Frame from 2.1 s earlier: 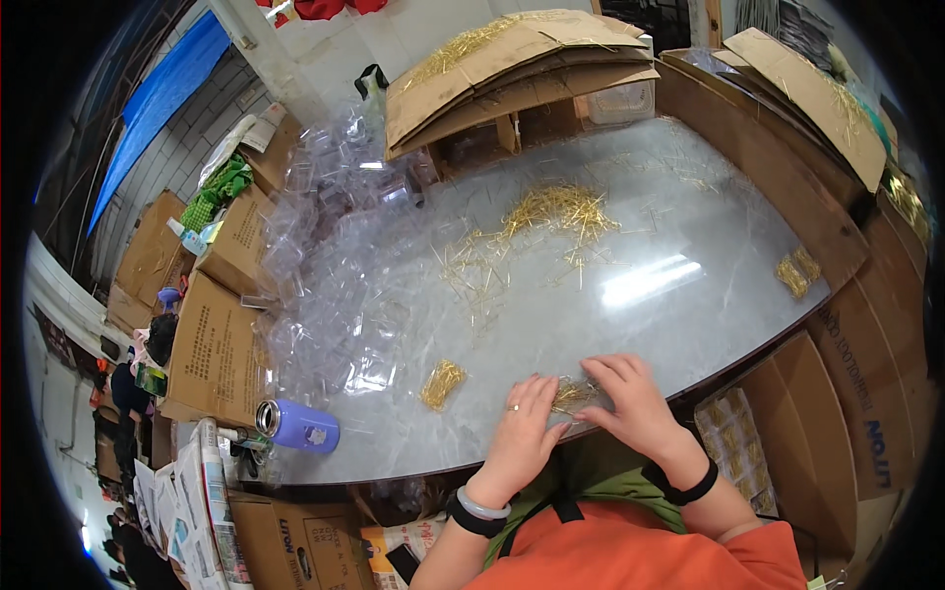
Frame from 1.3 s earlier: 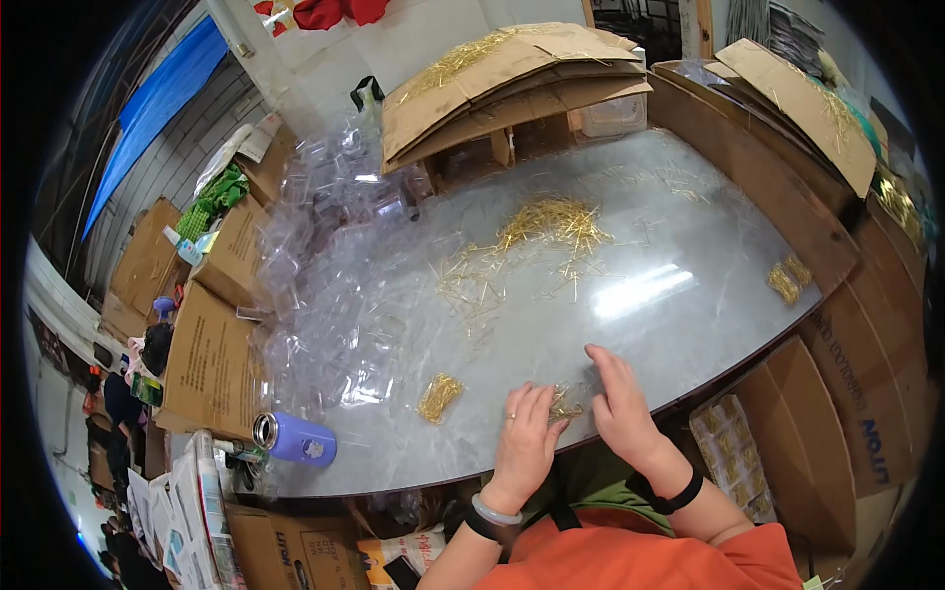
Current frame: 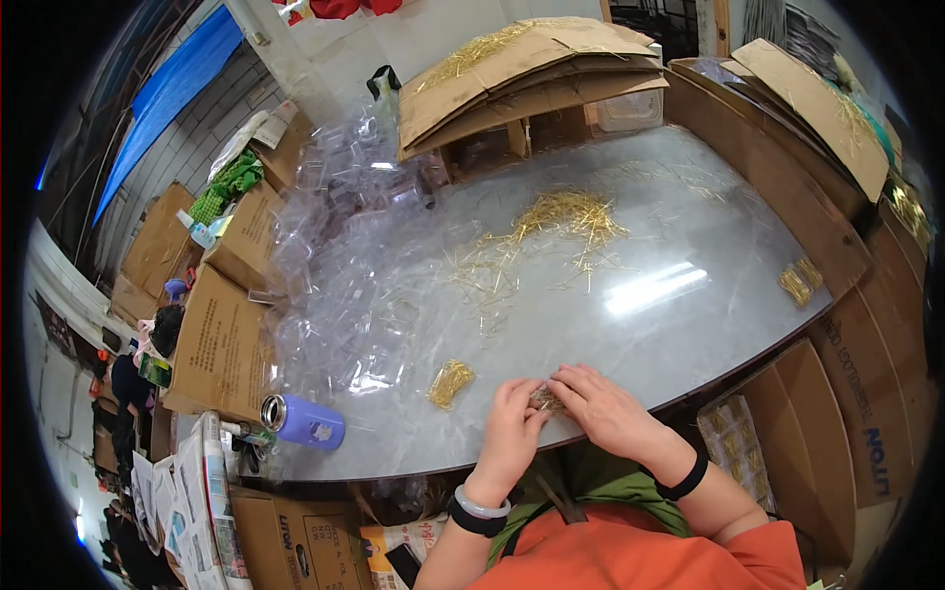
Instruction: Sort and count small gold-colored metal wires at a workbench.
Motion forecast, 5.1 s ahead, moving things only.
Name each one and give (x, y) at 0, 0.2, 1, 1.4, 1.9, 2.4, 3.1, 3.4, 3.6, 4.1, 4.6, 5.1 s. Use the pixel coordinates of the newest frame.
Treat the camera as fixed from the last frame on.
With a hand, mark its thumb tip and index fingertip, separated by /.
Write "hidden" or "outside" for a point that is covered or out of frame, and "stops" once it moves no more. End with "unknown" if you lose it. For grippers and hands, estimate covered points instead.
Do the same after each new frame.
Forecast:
small bundle of gold wires: (545, 400) (545, 406) (564, 400) (574, 397) (564, 400) (554, 404) (556, 399) (547, 406) (535, 428) (532, 457) hidden hidden
clear plastic box of gold wires: (449, 383) (449, 383) (449, 383) (449, 383) (449, 383) (449, 383) (465, 410) (546, 483) (551, 476) (538, 474) (526, 404) (543, 410)
left hand: (542, 411)/(540, 382) (539, 405)/(539, 384) (563, 416)/(565, 382) (570, 415)/(562, 378) (560, 415)/(562, 380) (480, 421)/(475, 411) (451, 428)/(459, 430) (514, 487)/(520, 495) (522, 478)/(526, 487) (519, 470)/(526, 475) (517, 411)/(492, 391) (544, 427)/(521, 390)
right hand: (568, 414)/(554, 382) (570, 415)/(552, 388) (572, 419)/(576, 370) (586, 405)/(577, 372) (581, 409)/(566, 373) (584, 409)/(571, 387) (582, 405)/(570, 385) (576, 412)/(560, 391) (566, 436)/(549, 414) (557, 459)/(543, 440) (548, 403)/(536, 384) (558, 413)/(550, 385)

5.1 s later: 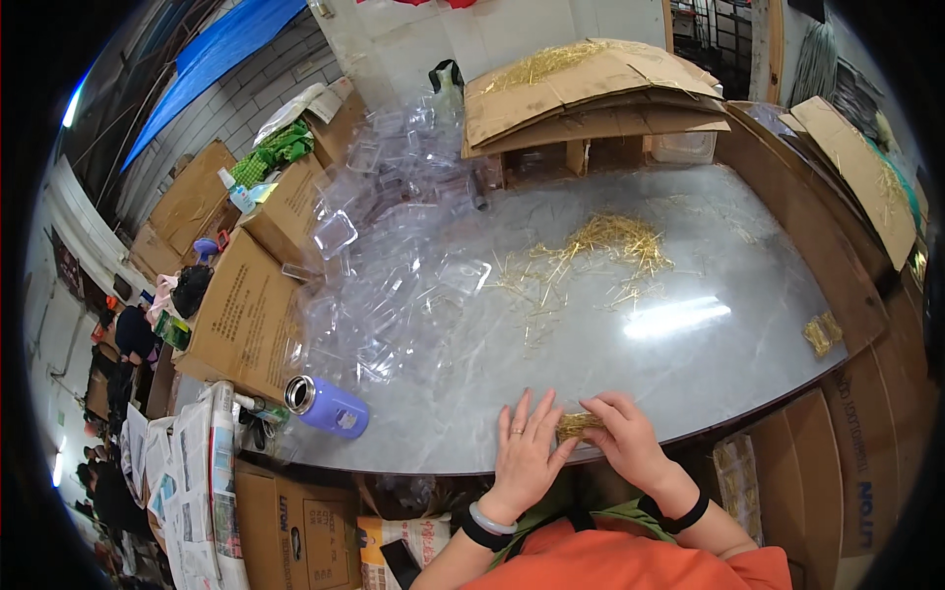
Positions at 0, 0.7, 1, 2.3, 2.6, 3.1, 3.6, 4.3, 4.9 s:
left hand: (572, 442)/(556, 403) (577, 442)/(558, 412) (577, 442)/(564, 407) (576, 437)/(569, 410) (574, 434)/(562, 405) (563, 447)/(548, 434) (565, 427)/(547, 407) (588, 448)/(578, 395) (588, 437)/(570, 400)
right hand: (589, 431)/(587, 403) (594, 426)/(603, 391) (583, 448)/(594, 402) (592, 410)/(588, 382) (588, 405)/(582, 377) (605, 404)/(606, 394) (607, 434)/(604, 423) (614, 411)/(613, 401) (603, 406)/(600, 395)

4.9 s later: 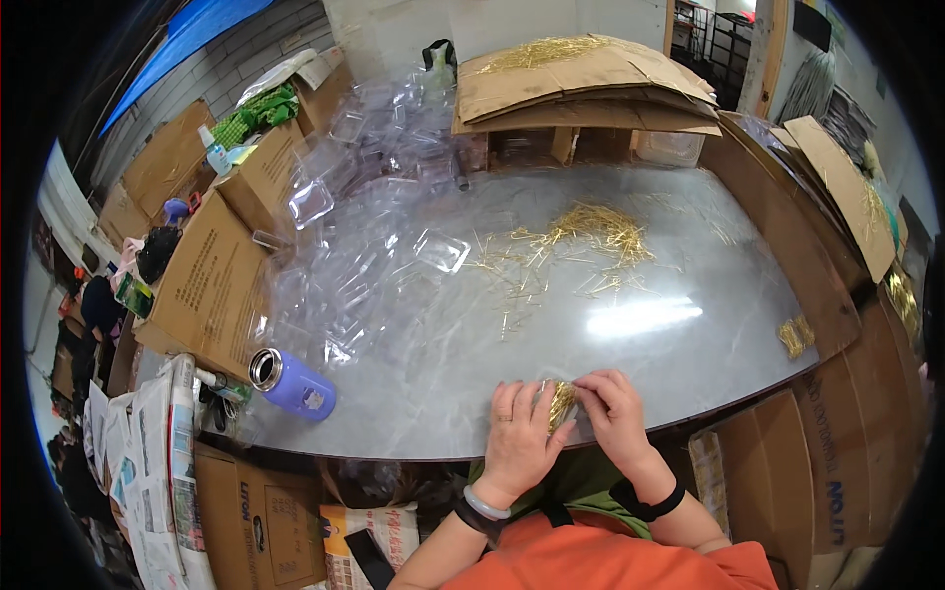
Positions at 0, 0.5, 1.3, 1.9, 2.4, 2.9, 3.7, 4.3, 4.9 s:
clear plastic box of gold wires: (558, 404) (552, 398) (541, 409) (576, 386) (574, 385) (600, 374) (582, 383) (757, 356) hidden
left hand: (566, 424)/(550, 386) (556, 423)/(552, 387) (523, 418)/(520, 375) (513, 407)/(520, 381) (541, 405)/(533, 372) (582, 411)/(579, 371) (566, 426)/(526, 350) (563, 424)/(525, 349) (569, 412)/(545, 356)
right hand: (582, 393)/(579, 382) (586, 402)/(590, 385) (538, 444)/(541, 389) (566, 403)/(574, 364) (574, 402)/(584, 358) (611, 375)/(611, 365) (560, 404)/(568, 364) (733, 359)/(761, 348) (737, 340)/(769, 315)

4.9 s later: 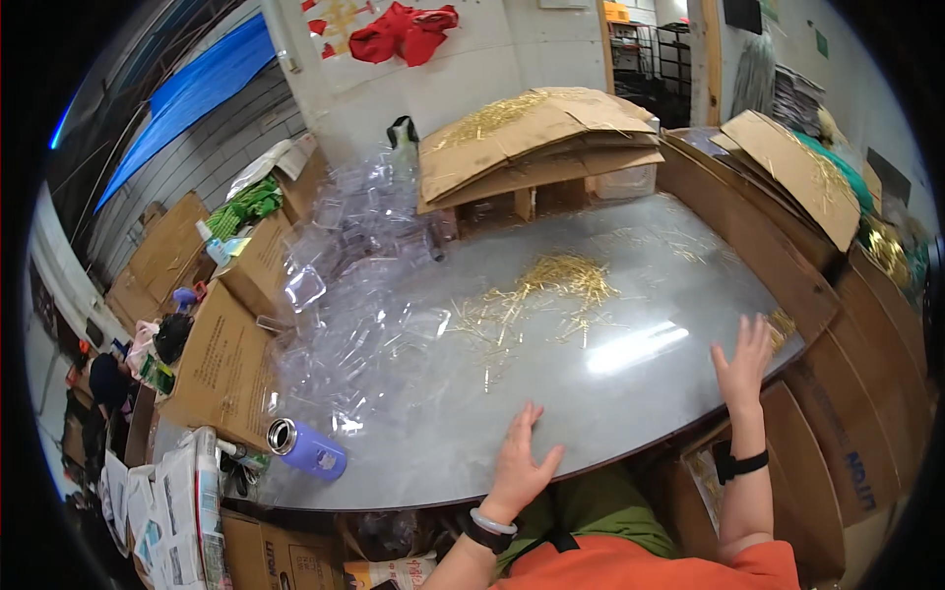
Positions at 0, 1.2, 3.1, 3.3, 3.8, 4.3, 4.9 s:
large pile of gold wires: (569, 277) (593, 260) (631, 275) stops
loose batch of gold wires: (492, 317) (492, 317) (492, 317) (492, 317) (496, 334) (528, 388) (535, 414)
left hand: (557, 447)/(525, 401) (553, 443)/(531, 412) (551, 444)/(533, 416) (553, 442)/(534, 414) (545, 460)/(517, 425) stops
right hand: (713, 348)/(740, 317) (594, 253)/(594, 253) (664, 359)/(690, 329) (573, 407)/(580, 360) (499, 351)/(504, 315) (541, 428)/(544, 375) (548, 448)/(545, 403)

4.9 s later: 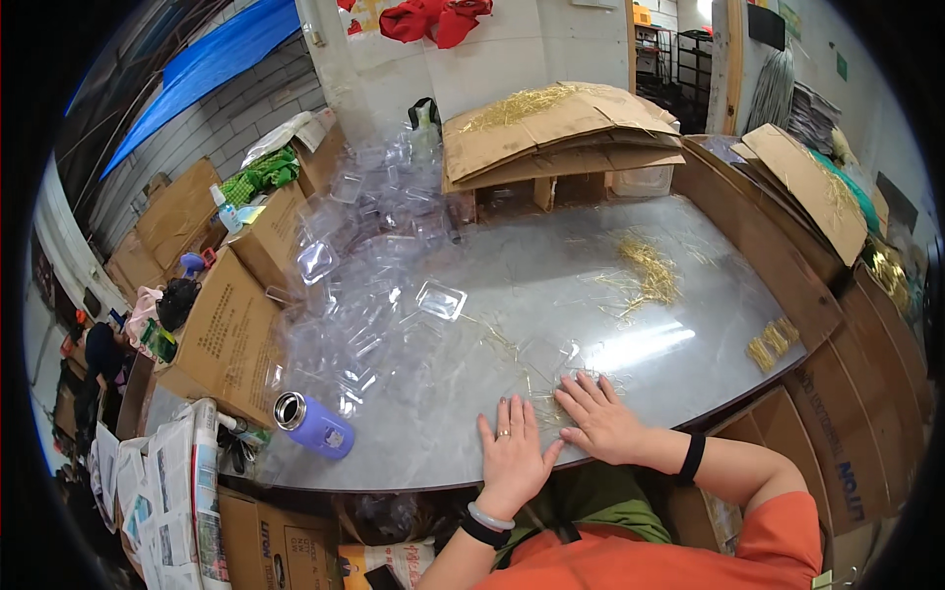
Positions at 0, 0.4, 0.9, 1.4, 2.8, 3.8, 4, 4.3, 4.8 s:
loose batch of gold wires: (549, 400) (556, 387) (555, 409) (549, 409) (555, 427) stops
right hand: (559, 434)/(559, 390) (568, 378)/(562, 344) (577, 437)/(580, 401) (572, 445)/(568, 404) (581, 438)/(565, 409) (561, 401)/(540, 385) (560, 404)/(536, 393) (570, 418)/(558, 401) (563, 427)/(558, 404)

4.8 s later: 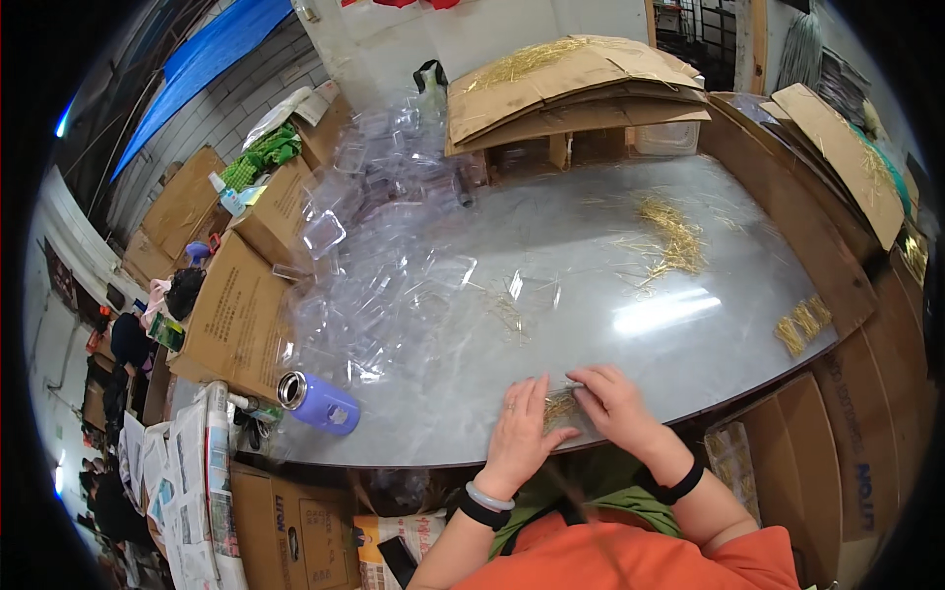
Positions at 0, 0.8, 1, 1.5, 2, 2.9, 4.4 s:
loose batch of gold wires: (560, 406) (534, 419) (538, 416) (546, 413) (549, 402) (556, 407) (579, 401)
left hand: (572, 431)/(543, 374) (516, 430)/(516, 408) (522, 426)/(522, 400) (540, 432)/(532, 391) (554, 418)/(536, 389) (537, 416)/(536, 387) (578, 433)/(557, 380)
right hand: (573, 405)/(569, 380) (549, 437)/(531, 393) (555, 437)/(536, 398) (557, 435)/(545, 398) (560, 424)/(554, 385) (578, 424)/(566, 395) (608, 411)/(603, 373)

